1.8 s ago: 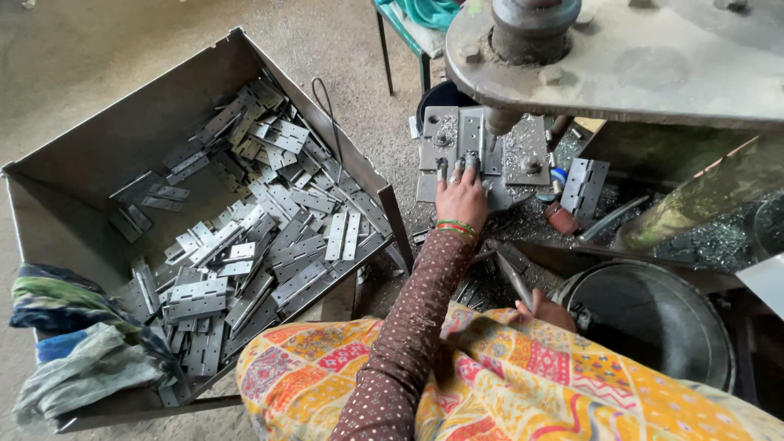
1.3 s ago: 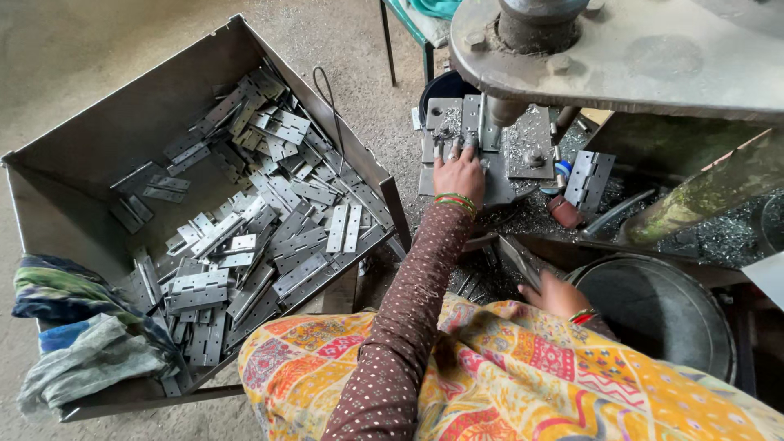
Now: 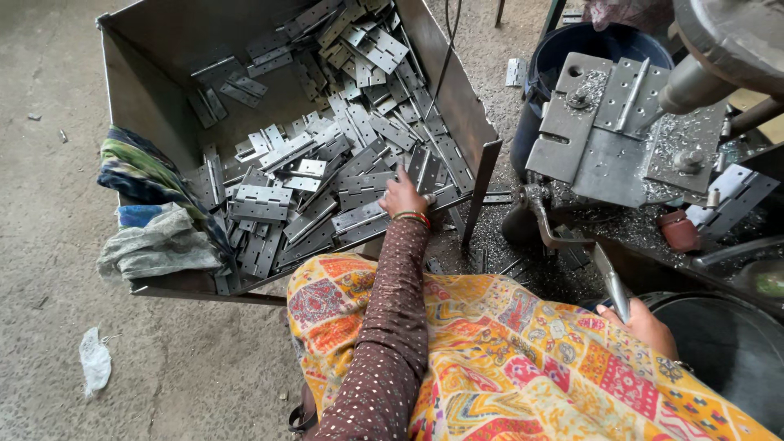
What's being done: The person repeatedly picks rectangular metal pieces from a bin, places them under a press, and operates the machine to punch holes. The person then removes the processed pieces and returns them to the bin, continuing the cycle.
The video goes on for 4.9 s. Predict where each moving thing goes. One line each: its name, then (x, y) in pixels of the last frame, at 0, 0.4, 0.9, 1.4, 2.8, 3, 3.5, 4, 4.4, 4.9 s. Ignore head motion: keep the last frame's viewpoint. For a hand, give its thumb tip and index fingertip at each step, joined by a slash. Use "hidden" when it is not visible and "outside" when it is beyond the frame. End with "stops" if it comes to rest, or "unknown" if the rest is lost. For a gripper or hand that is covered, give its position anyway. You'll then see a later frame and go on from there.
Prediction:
metal press lever handle: (614, 284) (604, 287) (599, 285) (597, 282) (604, 278) (594, 285) (596, 281) (600, 275) (590, 282) (601, 282)
perforated steel hinge: (632, 97) (632, 97) (632, 97) (632, 97) (648, 77) hidden hidden hidden hidden hidden
perforated steel hinge: (423, 170) (410, 164) (594, 154) (631, 197) (633, 146) (634, 141) (639, 126) (640, 115) (644, 96) (647, 208)
left hand: (431, 199)/(399, 168) (417, 177)/(388, 151) (591, 202)/(569, 157) (598, 246)/(586, 199) (597, 180)/(595, 164) (595, 178)/(590, 165) (597, 173)/(594, 166) (590, 165)/(593, 159) (594, 149)/(591, 148) (596, 236)/(607, 213)
right hand: (600, 309)/(613, 314) (594, 312)/(610, 318) (588, 314)/(613, 321) (590, 309)/(616, 315) (596, 309)/(623, 316) (588, 317)/(605, 322) (588, 309)/(615, 315) (593, 307)/(622, 310) (580, 311)/(599, 316) (593, 310)/(622, 313)

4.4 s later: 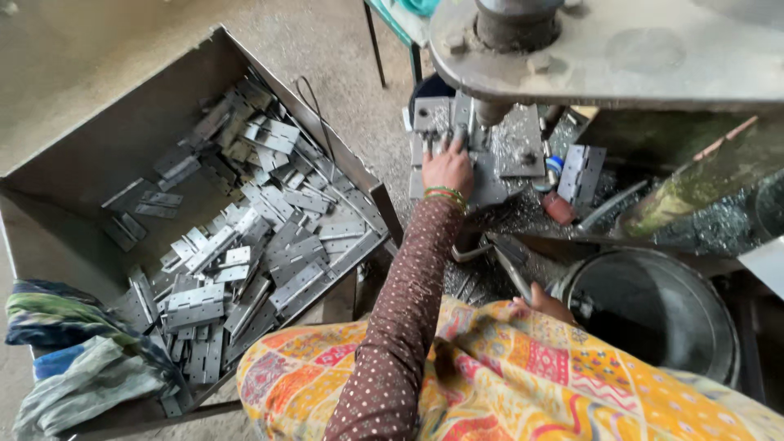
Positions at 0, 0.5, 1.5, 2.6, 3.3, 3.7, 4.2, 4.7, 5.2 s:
metal press lever handle: (513, 273) (517, 270) (516, 271) (513, 276) (515, 279) (515, 268) (520, 261) (522, 277) (536, 268)
perforated steel hinge: (472, 121) (485, 202) (450, 173) (474, 173) (474, 159) (478, 142) (475, 134) (475, 126) (475, 126)
left hand: (464, 166)/(464, 165) (476, 233)/(479, 213) (476, 196)/(454, 173) (476, 203)/(464, 191) (471, 199)/(465, 192) (474, 185)/(471, 181) (470, 186)/(472, 181) (462, 200)/(458, 180) (291, 244)/(286, 225)
right hand: (512, 300)/(531, 300) (518, 296)/(543, 291) (515, 296)/(535, 287) (514, 304)/(527, 303) (514, 302)/(531, 301) (521, 296)/(540, 296) (526, 292)/(548, 287) (513, 307)/(534, 307) (536, 297)/(559, 301)

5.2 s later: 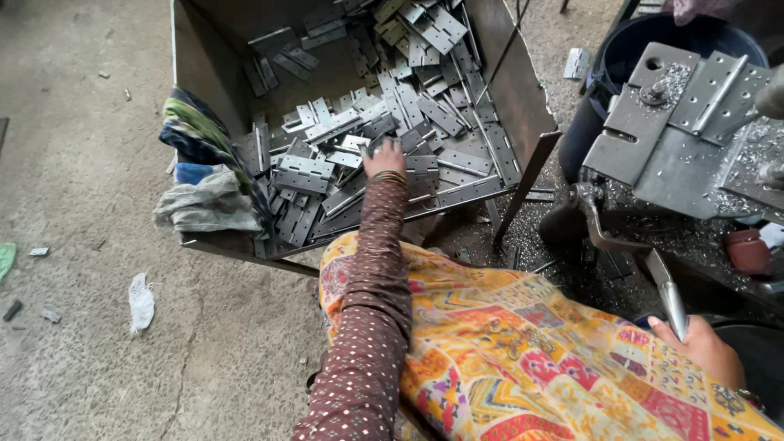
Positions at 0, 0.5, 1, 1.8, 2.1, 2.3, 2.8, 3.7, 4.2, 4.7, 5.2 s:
metal press lever handle: (668, 292) (674, 298) (671, 299) (672, 294) (660, 286) (645, 287) (642, 281) (635, 281) (638, 277) (631, 287) (630, 280)
perforated steel hinge: (719, 96) (719, 96) (719, 96) (719, 96) (719, 96) (719, 96) (719, 96) (709, 85) (702, 78) hidden hidden
perforated steel hinge: hidden hidden hidden (445, 154) (430, 157) (438, 133) (671, 159) (678, 154) (669, 160) (684, 133) (700, 101)
left hand: (396, 159)/(397, 136) (417, 170)/(395, 148) (424, 165)/(396, 145) (439, 165)/(454, 141) (432, 165)/(438, 162) (429, 146)/(440, 133) (642, 192)/(695, 153) (661, 202)/(649, 168) (660, 204)/(643, 184) (653, 177)/(649, 164) (658, 156)/(656, 146)
right hand: (652, 322)/(677, 337) (656, 326)/(681, 343) (652, 323)/(671, 339) (654, 317)/(676, 332) (644, 314)/(668, 328) (633, 313)/(661, 326) (630, 309)/(662, 317) (624, 310)/(648, 318) (628, 306)/(660, 310) (618, 312)/(639, 313) (618, 310)/(630, 311)

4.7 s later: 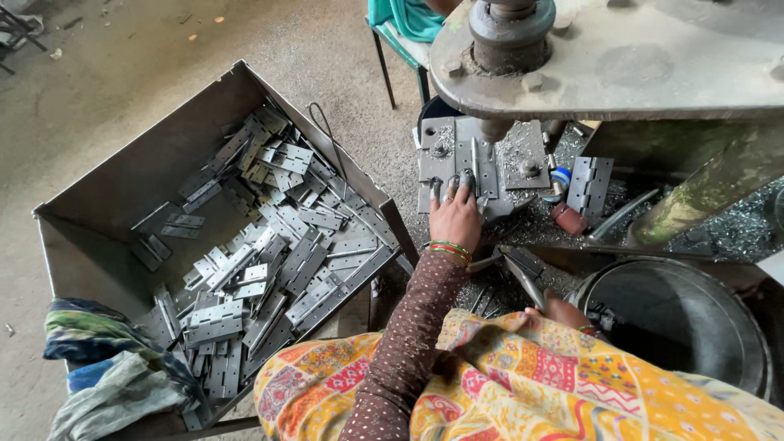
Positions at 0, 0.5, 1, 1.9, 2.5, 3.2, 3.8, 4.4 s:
metal press lever handle: (526, 282) (523, 277) (525, 283) (505, 261) (516, 269) (524, 267) (520, 277) (522, 279)
perforated steel hinge: (475, 168) (474, 145) (476, 140) (431, 179) (452, 181) (476, 183) (473, 173) (471, 162)
left hand: (473, 203)/(469, 194) (471, 187)/(469, 180) (467, 172)/(469, 168) (459, 213)/(457, 205) (442, 213)/(444, 195) (491, 213)/(470, 199) (481, 210)/(466, 197) (475, 203)/(464, 194)
right hand: (526, 306)/(542, 299) (525, 304)/(537, 301) (526, 309)/(544, 303) (511, 288)/(526, 283) (519, 298)/(539, 292) (531, 301)/(550, 289) (521, 305)/(538, 305) (525, 309)/(543, 298)

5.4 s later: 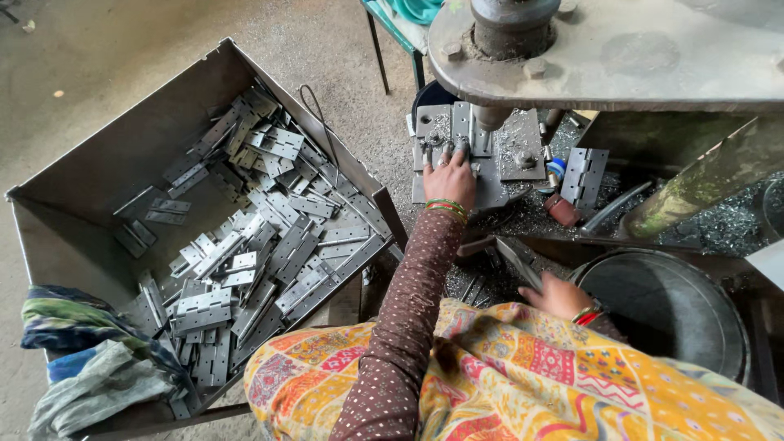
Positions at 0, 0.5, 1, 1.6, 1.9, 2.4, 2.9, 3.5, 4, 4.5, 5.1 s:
metal press lever handle: (519, 263) (525, 258) (532, 272) (535, 258) (537, 263) (538, 263) (533, 260) (527, 261) (522, 261) stops
perforated steel hinge: (303, 288) (303, 288) (303, 288) (313, 266) (317, 277) (296, 259) (318, 273) stops
perforated steel hinge: hidden hidden hidden hidden hidden hidden (291, 240) (457, 171) (477, 193) (482, 174) (480, 170)
left hand: (463, 175)/(463, 173) (471, 171)/(471, 174) (476, 200)/(475, 184) (324, 278)/(315, 252) (321, 286)/(316, 254) (305, 250)/(291, 237) (310, 240)/(295, 230) (450, 190)/(433, 157) (487, 228)/(463, 198) (494, 204)/(471, 177) (490, 195)/(467, 177)
right hand: (521, 289)/(544, 285) (527, 287)/(551, 284) (520, 299)/(543, 300) (535, 287)/(562, 296) (535, 290)/(560, 294) (536, 287)/(558, 290) (531, 285)/(553, 290) (529, 289)/(554, 285) (528, 296)/(550, 279) (530, 294)/(547, 288) (527, 292)/(543, 285)

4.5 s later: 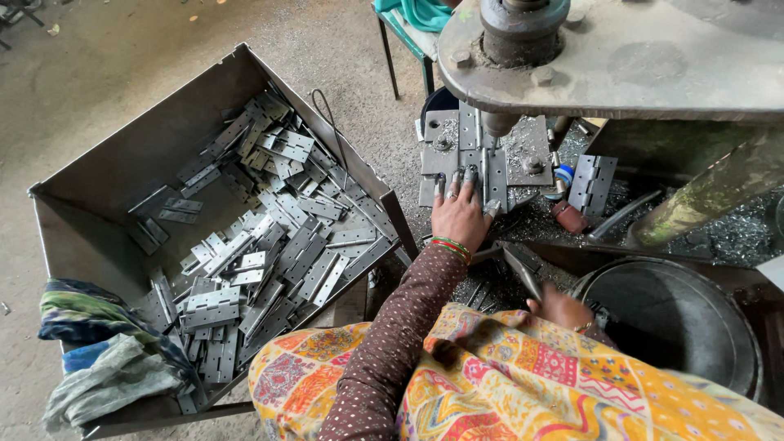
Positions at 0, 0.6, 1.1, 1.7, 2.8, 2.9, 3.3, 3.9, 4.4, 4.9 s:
perforated steel hinge: (484, 180) (482, 176) (483, 171) (480, 172) (484, 139) (486, 149) (483, 132) (486, 187) (469, 170) (462, 174)
left hand: (496, 211)/(474, 182) (492, 201)/(470, 183) (481, 203)/(472, 194) (479, 201)/(472, 196) (479, 185)/(479, 181) (481, 186)/(481, 179) (475, 167)/(476, 167) (483, 225)/(484, 209) (480, 183)/(473, 173) (470, 199)/(437, 183)

